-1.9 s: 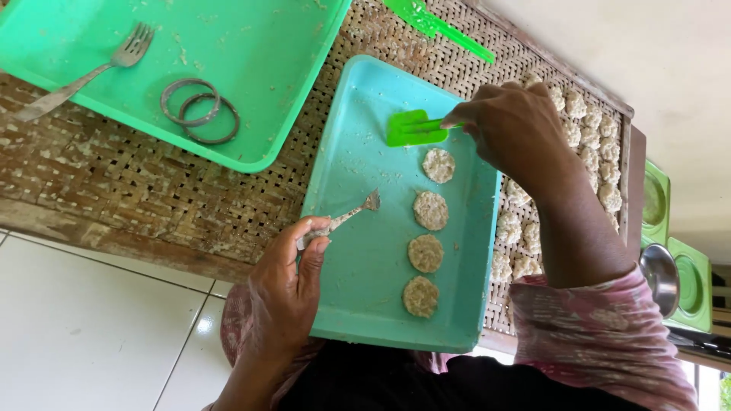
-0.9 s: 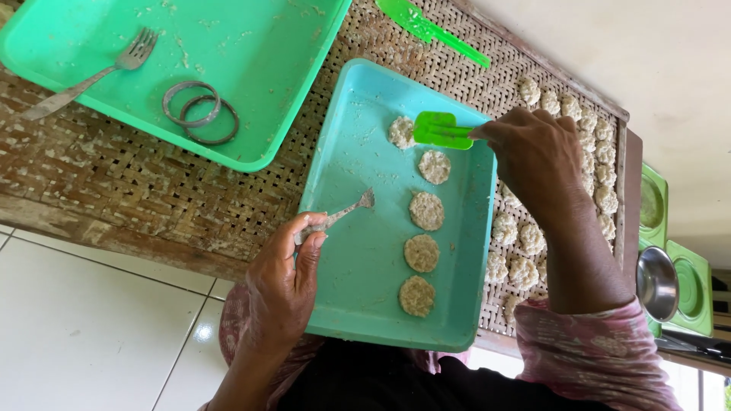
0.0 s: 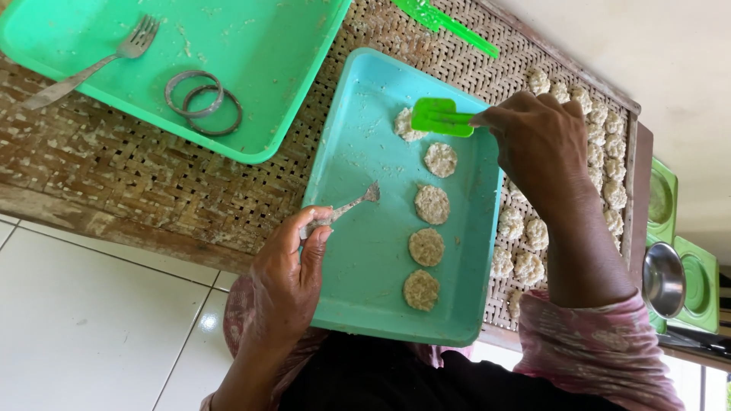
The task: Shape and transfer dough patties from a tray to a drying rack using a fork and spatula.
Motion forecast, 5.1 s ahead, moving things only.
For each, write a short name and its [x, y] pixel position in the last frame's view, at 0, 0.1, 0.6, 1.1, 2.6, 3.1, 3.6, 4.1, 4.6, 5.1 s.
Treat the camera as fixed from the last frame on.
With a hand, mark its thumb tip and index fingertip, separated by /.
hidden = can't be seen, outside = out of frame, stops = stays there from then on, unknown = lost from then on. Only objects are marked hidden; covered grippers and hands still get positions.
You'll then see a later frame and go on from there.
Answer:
green plastic spatula: [460, 119] [448, 115] [448, 119] [465, 113] [441, 132] [472, 143] [479, 124] [458, 123] [496, 127] [569, 323]
metal fork: [340, 211] [341, 210] [343, 211] [347, 211] [343, 210] [349, 202] [364, 124] [368, 111] [346, 78] [503, 276]
round dough patty: [410, 124] [410, 124] [410, 124] [410, 124] [410, 124] [410, 124] [410, 124] [409, 117] [452, 103] [540, 293]
left hand: [326, 232]/[320, 211] [326, 232]/[321, 211] [329, 232]/[324, 211] [331, 232]/[327, 213] [327, 231]/[322, 209] [330, 226]/[324, 202] [361, 136]/[354, 115] [365, 126]/[359, 104] [295, 122]/[278, 88] [477, 297]/[476, 273]
right hand: [492, 126]/[480, 119] [482, 115]/[467, 112] [489, 109]/[465, 110] [493, 115]/[480, 111] [471, 143]/[456, 132] [508, 144]/[491, 141] [513, 121]/[497, 114] [500, 110]/[477, 108] [530, 139]/[516, 118] [600, 352]/[595, 327]

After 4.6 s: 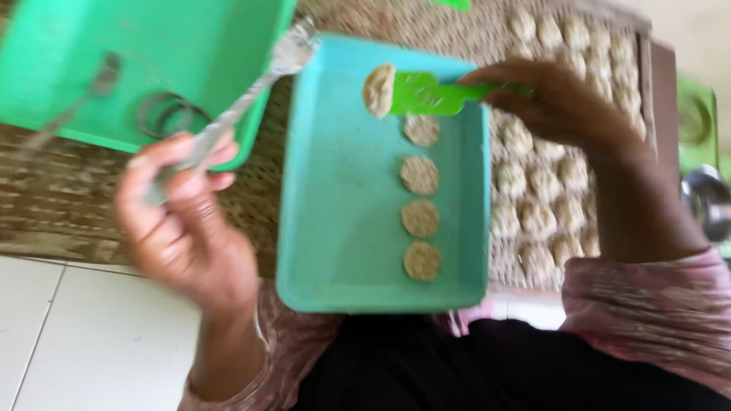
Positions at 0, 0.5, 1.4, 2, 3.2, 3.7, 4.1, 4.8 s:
green plastic spatula: [450, 94] [585, 276] [564, 260] [568, 258] [564, 255] [565, 251] [563, 254] [561, 247]
metal fork: [234, 112] [478, 251] [533, 255] [523, 250] [513, 236] [509, 238] [504, 239] [502, 240]
round dough patty: [380, 90] [526, 257] [491, 266] stops
left hand: [193, 170]/[170, 142] [451, 278]/[445, 255] [527, 272]/[531, 249] [515, 262]/[514, 245] [507, 245]/[499, 228] [501, 248]/[497, 232] [495, 250]/[492, 233] [492, 249]/[487, 233]
right hand: [489, 98]/[468, 79] [623, 301]/[613, 276] [593, 267]/[574, 253] [606, 266]/[581, 249] [596, 268]/[586, 253] [594, 260]/[587, 251] [596, 263]/[586, 254] [598, 254]/[590, 249]

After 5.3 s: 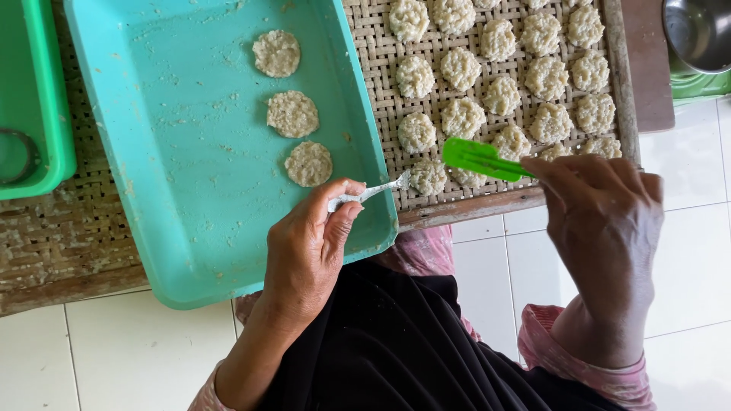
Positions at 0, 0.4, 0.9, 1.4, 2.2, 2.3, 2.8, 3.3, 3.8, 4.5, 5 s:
green plastic spatula: [498, 164] [479, 178] [475, 191] [454, 210] [472, 198] [468, 197] [493, 208] [486, 204] [485, 205] [482, 203] [512, 188]
metal fork: [368, 193] [372, 192] [342, 200] [305, 245] [311, 250] [318, 251] [318, 243] [318, 240] [213, 219] [156, 195] [148, 191]
left hand: [360, 208]/[352, 188] [362, 207]/[354, 188] [328, 220]/[319, 196] [292, 265]/[280, 243] [293, 272]/[283, 249] [298, 274]/[288, 251] [297, 267]/[287, 241] [294, 266]/[285, 239] [176, 254]/[159, 237] [103, 231]/[106, 218] [81, 238]/[89, 220]
right hand: [543, 166]/[530, 161] [517, 192]/[505, 175] [524, 201]/[507, 188] [487, 225]/[484, 213] [521, 209]/[504, 201] [510, 205]/[499, 203] [547, 238]/[533, 224] [532, 237]/[519, 220] [526, 232]/[514, 217] [524, 229]/[512, 213] [552, 216]/[544, 196]

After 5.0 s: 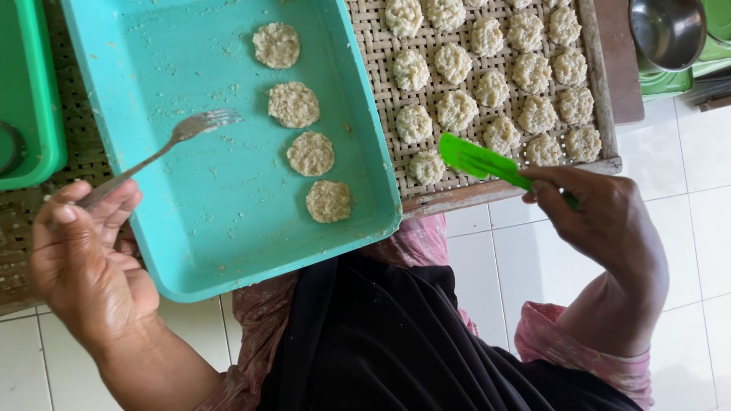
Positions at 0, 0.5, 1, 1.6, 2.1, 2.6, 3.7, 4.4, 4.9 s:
green plastic spatula: [498, 167] [464, 162] [440, 131] [420, 171] [308, 34] outside outside outside outside
metal fork: [142, 167] [76, 177] [48, 229] [94, 222] [36, 161] [14, 202] [20, 221] [16, 224] [40, 215]
left hand: [67, 209]/[76, 193] outside/[3, 214] outside [16, 282]/[21, 264] outside [1, 233]/outside [8, 253]/[17, 226] [4, 256]/[8, 231] [29, 249]/[22, 223]
right hand: [536, 188]/[527, 171] [522, 200]/[505, 175] [512, 155]/[488, 128] [460, 185]/[438, 167] [372, 38]/[344, 30] outside outside outside outside

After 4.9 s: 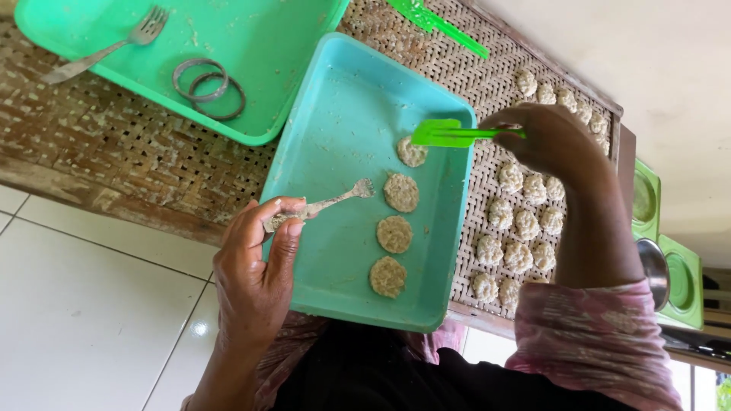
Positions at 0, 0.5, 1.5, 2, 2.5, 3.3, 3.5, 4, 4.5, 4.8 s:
green plastic spatula: [463, 134] [459, 136] [482, 131] [479, 123] [463, 126] [571, 95] [585, 107] [554, 96] [570, 81] [575, 77]
metal fork: [320, 205] [330, 211] [333, 204] [353, 158] [354, 143] [345, 128] [457, 93] [561, 43] [569, 32] [574, 41]
round dough patty: [412, 151] [412, 151] [412, 151] [412, 151] [411, 139] [538, 72] [556, 90] [534, 90] [546, 78] [550, 78]
left hand: [299, 223]/[295, 204] [305, 223]/[299, 206] [312, 220]/[310, 200] [344, 170]/[338, 152] [344, 155]/[337, 142] [311, 148]/[310, 120] [433, 98]/[435, 69] [573, 41]/[572, 29] [575, 36]/[573, 25] [585, 39]/[574, 28]
right hand: [496, 134]/[484, 127] [504, 157]/[489, 148] [518, 129]/[500, 120] [516, 115]/[498, 108] [501, 112]/[480, 104] [603, 112]/[593, 93] [612, 114]/[601, 104] [581, 98]/[571, 91] [600, 77]/[591, 66] [607, 73]/[596, 62]

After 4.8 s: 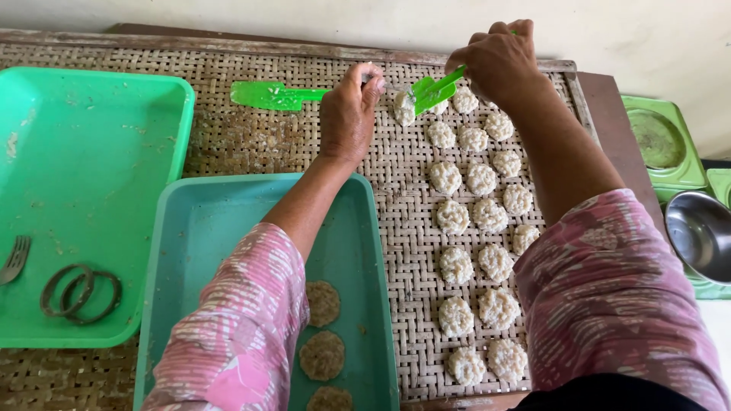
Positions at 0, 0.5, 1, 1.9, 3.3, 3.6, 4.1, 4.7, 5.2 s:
green plastic spatula: [444, 85] [436, 72] [441, 78] [451, 75] [445, 95] [438, 109] [435, 96] [440, 95] [444, 101]
metal fork: [379, 83] [380, 86] [367, 84] [364, 74] [359, 96] [351, 90] [349, 99] [362, 99] [363, 100]
left hand: [382, 80]/[375, 71] [383, 84]/[379, 77] [369, 80]/[368, 74] [353, 74]/[354, 66] [343, 87]/[344, 83] [335, 84]/[334, 78] [335, 94]/[336, 89] [349, 95]/[347, 88] [350, 95]/[349, 88]
right hand: [470, 65]/[453, 62] [460, 51]/[447, 46] [469, 58]/[452, 55] [485, 62]/[472, 56] [473, 78]/[464, 86] [459, 90]/[451, 99] [464, 82]/[451, 85] [470, 83]/[456, 84] [471, 89]/[458, 92]

